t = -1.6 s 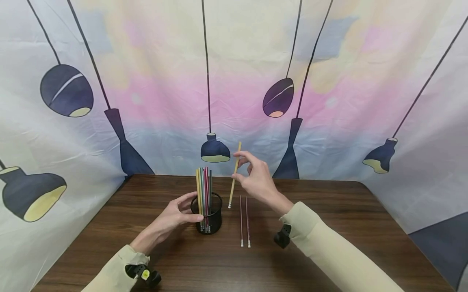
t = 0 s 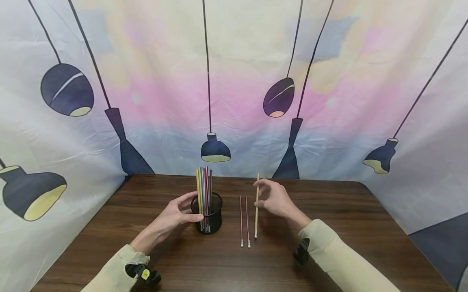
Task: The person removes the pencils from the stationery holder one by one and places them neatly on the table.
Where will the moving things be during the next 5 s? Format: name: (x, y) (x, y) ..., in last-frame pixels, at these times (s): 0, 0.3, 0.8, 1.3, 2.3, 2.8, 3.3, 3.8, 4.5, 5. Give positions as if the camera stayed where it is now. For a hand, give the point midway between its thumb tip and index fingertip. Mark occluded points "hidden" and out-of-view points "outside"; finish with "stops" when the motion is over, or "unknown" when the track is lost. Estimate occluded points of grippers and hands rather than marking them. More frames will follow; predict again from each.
yellow pencil: (257, 206) (258, 211) (257, 216) (256, 218) stops
right hand: (248, 195) (248, 199) (249, 205) (247, 209) stops

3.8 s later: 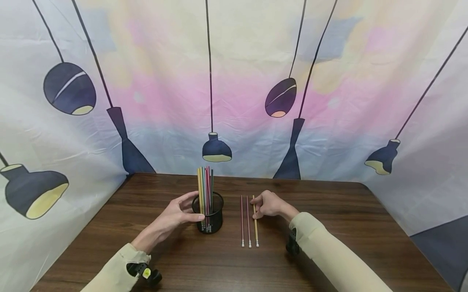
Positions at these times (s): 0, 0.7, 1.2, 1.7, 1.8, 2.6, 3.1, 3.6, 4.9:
right hand: (247, 213) (247, 212) (247, 211) (251, 213) (248, 210) (228, 199) (218, 194) (208, 193) (204, 189)

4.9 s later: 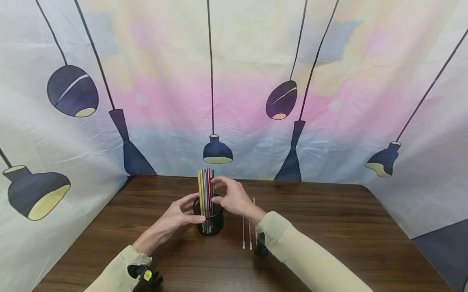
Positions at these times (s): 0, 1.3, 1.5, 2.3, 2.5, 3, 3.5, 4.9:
black pencil: (213, 200) (214, 200) (215, 198) (216, 189) (217, 184) (222, 175) (235, 171) (265, 206)
right hand: (205, 191) (205, 187) (205, 185) (206, 174) (208, 171) (215, 162) (229, 157) (259, 193)

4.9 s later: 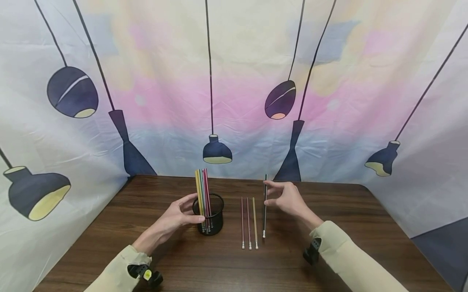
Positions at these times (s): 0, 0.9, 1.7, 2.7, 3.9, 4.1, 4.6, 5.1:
black pencil: (265, 206) (265, 217) (262, 221) stops
right hand: (258, 192) (257, 205) (254, 210) (252, 214) (252, 212) (252, 211) (252, 208) (242, 206)

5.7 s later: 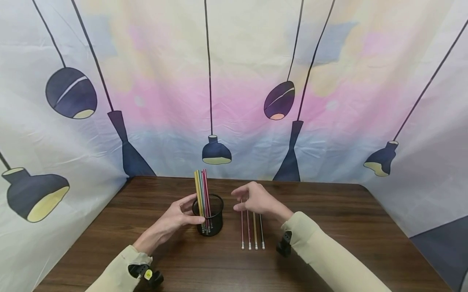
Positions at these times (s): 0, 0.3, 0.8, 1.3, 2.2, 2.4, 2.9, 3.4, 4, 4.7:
red patterned pencil: (208, 200) (208, 200) (208, 200) (208, 200) (210, 202) (209, 202) (210, 201) (214, 194) (215, 184) (219, 175)
right hand: (226, 202) (221, 199) (207, 195) (199, 193) (201, 194) (201, 195) (201, 192) (203, 181) (205, 171) (210, 161)

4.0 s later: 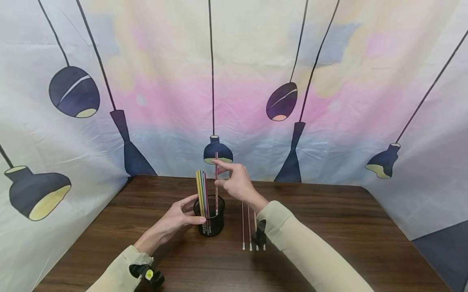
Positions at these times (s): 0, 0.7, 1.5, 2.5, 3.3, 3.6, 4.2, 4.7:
red patterned pencil: (216, 184) (221, 176) (250, 185) (271, 213) (271, 220) stops
right hand: (206, 172) (212, 161) (242, 170) (262, 199) (263, 209) (261, 211) (264, 218) (263, 219)

